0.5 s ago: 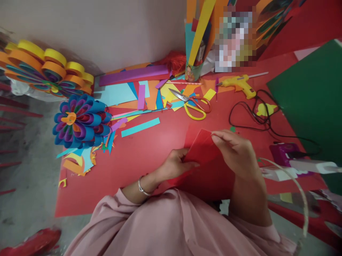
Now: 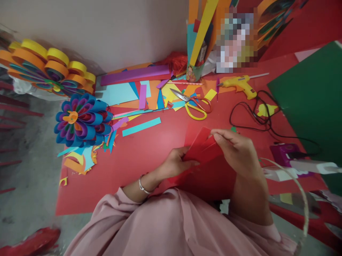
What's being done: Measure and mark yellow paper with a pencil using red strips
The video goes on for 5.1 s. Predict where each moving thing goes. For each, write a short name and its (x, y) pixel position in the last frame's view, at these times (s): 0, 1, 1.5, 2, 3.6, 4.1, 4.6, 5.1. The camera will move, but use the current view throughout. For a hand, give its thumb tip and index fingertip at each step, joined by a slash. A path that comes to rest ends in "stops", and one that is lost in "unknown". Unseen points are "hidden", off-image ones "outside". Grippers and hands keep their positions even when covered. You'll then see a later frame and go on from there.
stack of red paper strips: (196, 155) (188, 149) (180, 143) (181, 142) (178, 140) (181, 163) (191, 154) (195, 144)
single red paper strip: hidden hidden hidden hidden hidden hidden (175, 157) (170, 149)
left hand: (203, 163)/(201, 157) (194, 154)/(190, 144) (187, 143)/(178, 136) (186, 141)/(177, 135) (183, 141)/(175, 133) (182, 154)/(185, 146) (184, 153)/(184, 146) (177, 145)/(176, 138)
right hand: (215, 134)/(209, 133) (207, 127)/(202, 126) (215, 61)/(244, 48) unknown

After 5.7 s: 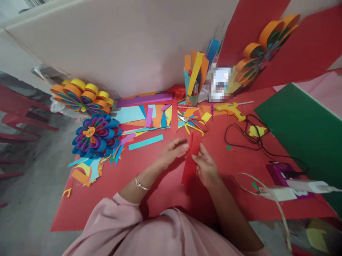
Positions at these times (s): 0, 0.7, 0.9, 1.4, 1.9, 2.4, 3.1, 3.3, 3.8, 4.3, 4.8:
stack of red paper strips: (191, 159) (189, 163) (188, 166) (193, 180) (198, 160) (185, 155) (187, 156) (191, 161) (187, 168) (188, 157) (187, 153)
left hand: (189, 142)/(188, 140) (195, 184)/(196, 153) (198, 173)/(201, 167) (196, 171)/(193, 171) (194, 173)/(196, 166) (188, 166)/(192, 164) (191, 166)/(193, 168) (194, 173)/(198, 174) (193, 180)/(197, 174) (188, 163)/(193, 166) (189, 156)/(192, 157)
right hand: (190, 154)/(192, 141) (186, 168)/(184, 158) (186, 172)/(183, 163) (179, 174)/(188, 158) (181, 158)/(188, 151) (182, 149)/(186, 152) (186, 149)/(189, 153) (184, 153)/(191, 161) (178, 172)/(178, 172) (182, 158)/(193, 166) (189, 143)/(193, 149)

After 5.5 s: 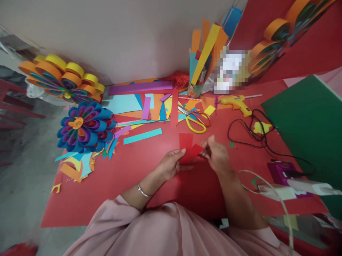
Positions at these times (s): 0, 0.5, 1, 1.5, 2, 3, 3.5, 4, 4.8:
stack of red paper strips: (189, 149) (192, 150) (193, 152) (194, 153) (194, 159) (195, 161) (194, 159) (193, 159) (182, 151)
left hand: (188, 149)/(192, 152) (191, 153)/(193, 152) (192, 154)/(192, 152) (189, 153)/(191, 152) (188, 155)/(194, 160) (185, 155)/(190, 160) (183, 154)/(189, 159) (183, 154)/(190, 159) (171, 150)/(178, 153)
right hand: (209, 136)/(203, 151) (190, 144)/(198, 146) (192, 143)/(197, 146) (196, 144)/(200, 149) (197, 154)/(201, 161) (206, 143)/(196, 157) (211, 91)/(241, 79) (211, 90)/(238, 81) (196, 104)/(204, 92)

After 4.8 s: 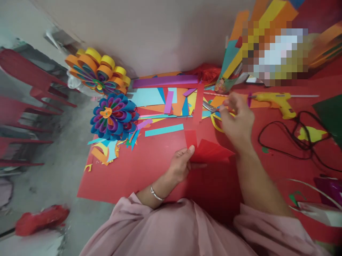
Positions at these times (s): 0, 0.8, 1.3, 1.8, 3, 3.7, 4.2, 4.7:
stack of red paper strips: (206, 151) (188, 150) (189, 156) (192, 156) (202, 221) (209, 203) (212, 180) (200, 172)
right hand: (225, 101)/(236, 87) (194, 152)/(200, 161) (193, 155)/(198, 164) (194, 155)/(196, 158) (197, 208)/(189, 206) (193, 188)/(190, 178) (215, 173)/(217, 164) (207, 172)/(207, 164)

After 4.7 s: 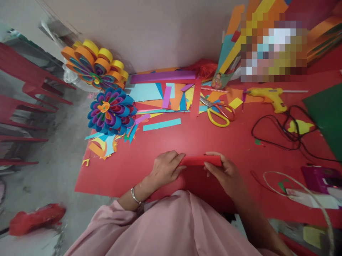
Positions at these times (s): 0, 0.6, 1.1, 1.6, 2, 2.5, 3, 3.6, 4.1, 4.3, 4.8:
stack of red paper strips: (199, 161) (186, 152) (181, 152) stops
light blue paper strip: (162, 124) (162, 124) (162, 124) (168, 122) (168, 123) (172, 132) (167, 134) (188, 131) (188, 133) (190, 130) (185, 132)
left hand: (186, 167)/(185, 155) (182, 157)/(180, 147) (162, 127)/(162, 121) (157, 125)/(157, 124) (158, 128)/(160, 123) (158, 133)/(160, 132) (157, 134)/(161, 133) (164, 132)/(163, 131) (173, 135)/(171, 131) (172, 132)/(172, 132) (172, 133)/(170, 130)
right hand: (206, 162)/(206, 155) (194, 155)/(190, 150) (194, 154)/(190, 152) (194, 154)/(189, 152) (193, 154)/(189, 152) (187, 150)/(186, 146) (168, 139)/(170, 133) (203, 136)/(205, 135) (206, 136)/(206, 135) (209, 136)/(210, 135) (201, 134)/(198, 134)

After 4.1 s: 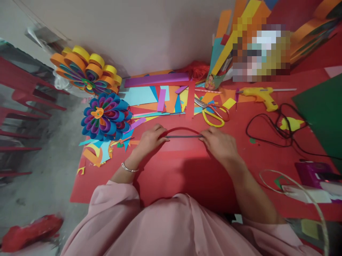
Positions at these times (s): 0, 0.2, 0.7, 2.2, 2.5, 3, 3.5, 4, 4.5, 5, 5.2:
left hand: (169, 138)/(167, 134) (168, 135)/(168, 135) (168, 136)/(166, 133) (165, 134)/(165, 135) (165, 134)/(165, 135) (166, 135)/(166, 134) (161, 134)/(165, 133) (162, 134)/(165, 131) stops
right hand: (201, 138)/(202, 137) (205, 137)/(206, 136) (197, 136)/(194, 136) (203, 136)/(200, 134) (204, 136)/(200, 135) (203, 136)/(201, 136) (203, 135)/(201, 137) (203, 136)/(201, 135) (204, 136)/(200, 133) stops

